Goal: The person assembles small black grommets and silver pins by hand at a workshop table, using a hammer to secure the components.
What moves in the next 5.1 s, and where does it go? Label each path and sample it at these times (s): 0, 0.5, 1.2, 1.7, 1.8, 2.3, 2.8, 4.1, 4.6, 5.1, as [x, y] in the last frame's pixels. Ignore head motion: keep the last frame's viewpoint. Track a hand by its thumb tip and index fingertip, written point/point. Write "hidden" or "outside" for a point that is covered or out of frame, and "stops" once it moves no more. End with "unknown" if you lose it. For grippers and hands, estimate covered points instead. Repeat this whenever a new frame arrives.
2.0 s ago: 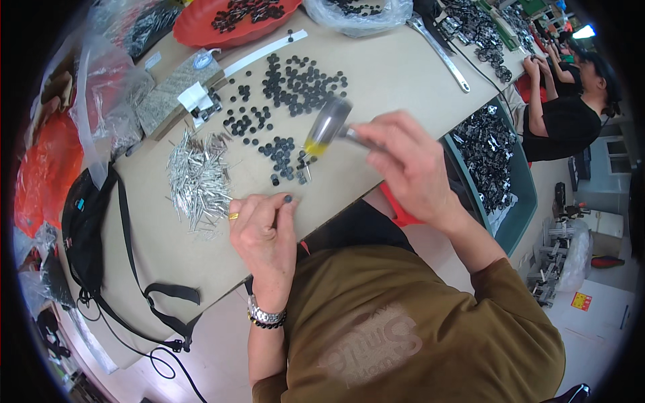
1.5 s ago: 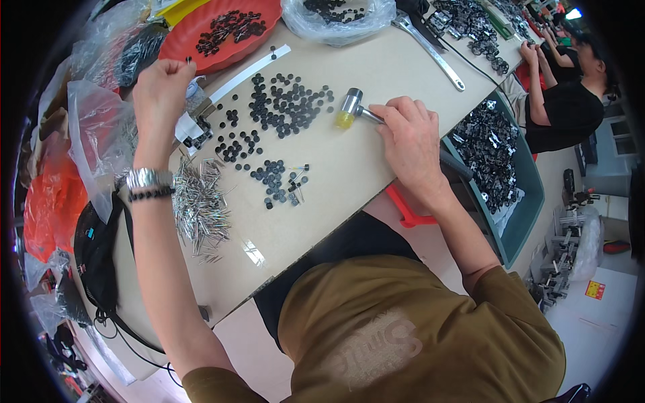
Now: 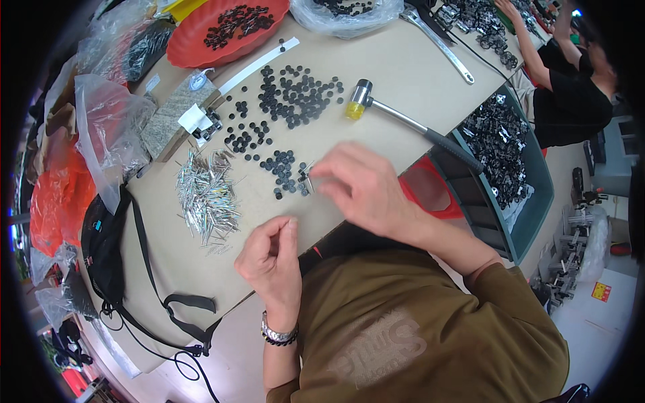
yellow-tipped mallet: [409, 121] [409, 121] [409, 121] [409, 121] [409, 121] [409, 121] [409, 121] [370, 168] [411, 116] [413, 114]
silver pin with black grommets: hidden [301, 209] hidden hidden hidden hidden [295, 211] [295, 210] [209, 73] hidden
left hand: [292, 222]/[287, 220] [297, 212]/[293, 214] [297, 216]/[293, 215] [298, 215]/[291, 218] [297, 215]/[291, 218] [297, 214]/[289, 217] [297, 212]/[292, 213] [296, 211]/[289, 217] [209, 79]/[204, 87] [205, 52]/[194, 46]
right hand: [322, 193]/[320, 184] [316, 178]/[318, 170] [305, 214]/[300, 211] [304, 213]/[300, 208] [303, 214]/[300, 209] [307, 215]/[304, 209] [347, 121]/[344, 114] [365, 168]/[345, 154] [402, 118]/[396, 98] [317, 162]/[310, 154]

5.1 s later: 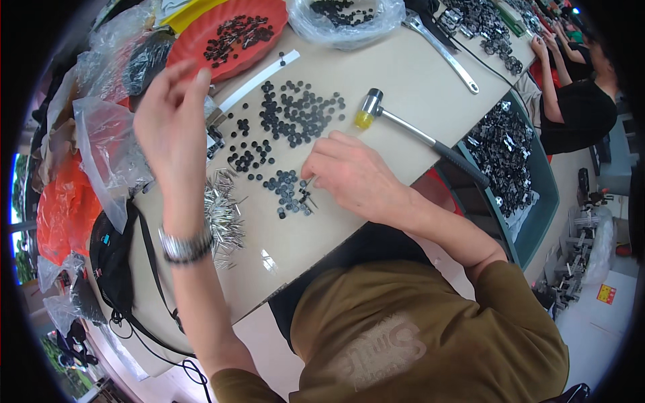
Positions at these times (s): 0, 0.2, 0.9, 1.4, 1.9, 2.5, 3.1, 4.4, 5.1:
yellow-tipped mallet: [414, 132] [414, 132] [414, 132] [414, 132] [414, 132] [414, 132] [414, 132] [354, 223] [409, 132]
silver pin with black grommets: hidden hidden [308, 240] [295, 227] hidden hidden hidden hidden [238, 205]
left hand: [202, 77]/[191, 68] [237, 197]/[228, 186] [305, 243]/[306, 236] [291, 231]/[288, 230] [296, 232]/[293, 233] [297, 233]/[293, 235] [293, 232]/[290, 235] [296, 233]/[291, 237] [245, 200]/[242, 197]
right hand: [320, 183]/[312, 176] [319, 183]/[318, 177] [314, 232]/[314, 222] [310, 184]/[309, 176] [302, 229]/[298, 226] [303, 228]/[300, 225] [303, 233]/[299, 232] [349, 221]/[321, 215] [398, 131]/[395, 118]

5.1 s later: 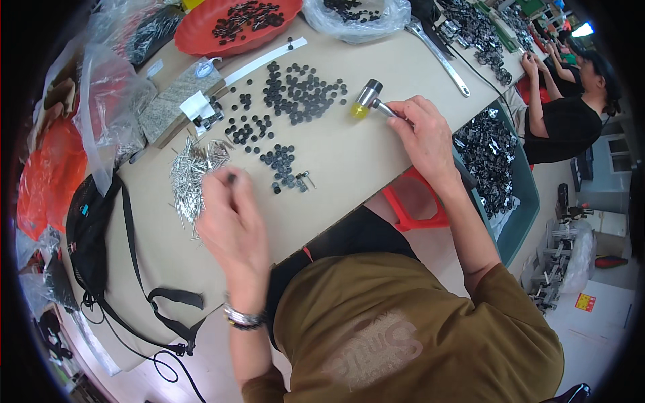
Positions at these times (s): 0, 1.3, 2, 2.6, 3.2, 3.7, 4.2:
silver pin with black grommets: hidden [325, 172] [325, 173] [299, 228] [298, 232] [265, 231] [283, 216]
left hand: [240, 173]/[236, 171] [274, 206]/[267, 201] [280, 197]/[274, 194] [297, 232]/[291, 229] [297, 234]/[289, 232] [264, 231]/[261, 231] [278, 222]/[275, 220]
right hand: [394, 122]/[392, 110] [321, 168]/[326, 164] [324, 162]/[329, 159] [303, 222]/[296, 227] [298, 228]/[290, 233] [302, 204]/[290, 196] [290, 202]/[287, 194]

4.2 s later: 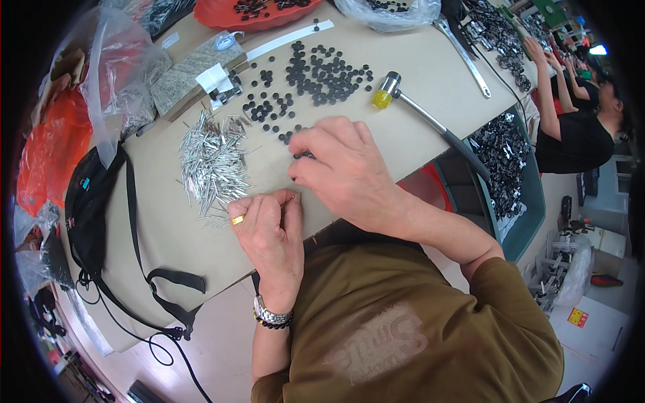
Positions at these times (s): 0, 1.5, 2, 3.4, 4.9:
yellow-tipped mallet: [426, 116] [429, 117] [375, 182] [406, 106] [406, 106]
silver pin with black grommets: [297, 195] [295, 192] hidden [284, 210] [230, 98]
left hand: [292, 201]/[289, 199] [292, 199]/[289, 198] [290, 202]/[288, 202] [286, 209]/[287, 207] [272, 221]/[262, 207]
right hand: [308, 180]/[306, 172] [410, 115]/[413, 99] [352, 188]/[332, 177] [364, 172]/[367, 145] [248, 93]/[250, 90]

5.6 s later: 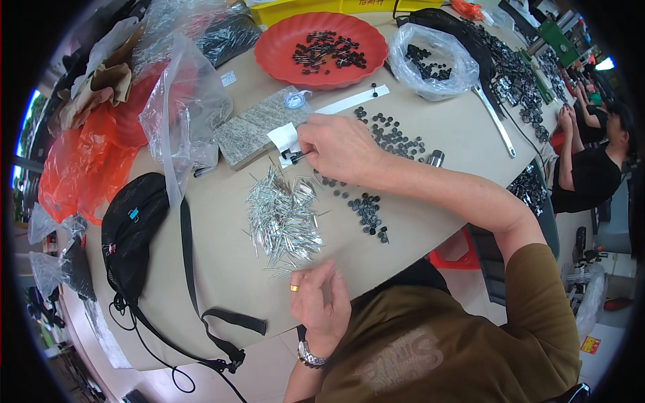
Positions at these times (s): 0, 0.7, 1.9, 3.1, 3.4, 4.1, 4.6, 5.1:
left hand: [332, 271]/[329, 262] [334, 271]/[331, 263] [334, 268]/[332, 262] [326, 263]/[327, 260] [327, 265]/[327, 262] [301, 250]/[294, 237] [238, 166]/[229, 129] [243, 165]/[230, 136]
right hand: [312, 151]/[311, 146] [317, 139]/[319, 135] [304, 154]/[306, 146] [323, 158]/[305, 156] [326, 156]/[305, 155] [412, 189]/[407, 181] [314, 127]/[315, 111] [308, 127]/[311, 114]

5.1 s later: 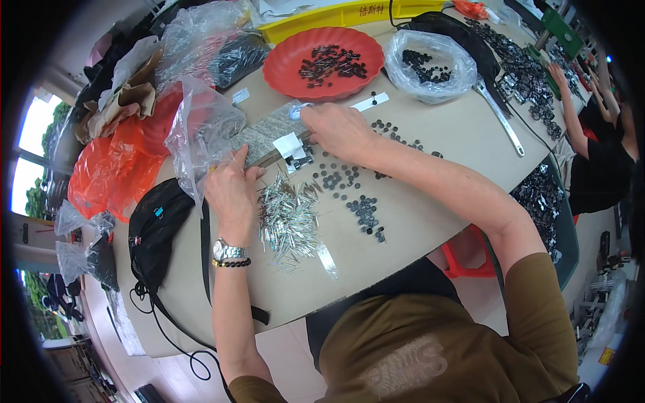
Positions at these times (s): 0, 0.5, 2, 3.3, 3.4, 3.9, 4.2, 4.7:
silver pin with black grommets: hidden hidden hidden [374, 267] [368, 265] [362, 251] hidden hidden
left hand: [256, 171]/[244, 146] [254, 170]/[241, 146] [238, 183]/[234, 151] [368, 267]/[366, 263] [362, 264]/[359, 263] [355, 254]/[356, 252] stops
right hand: [314, 135]/[315, 123] [313, 132]/[312, 121] [341, 123]/[332, 114] [378, 266]/[381, 262] [379, 262]/[383, 255] [375, 238]/[379, 230] [367, 254]/[368, 249] [369, 254]/[367, 249]

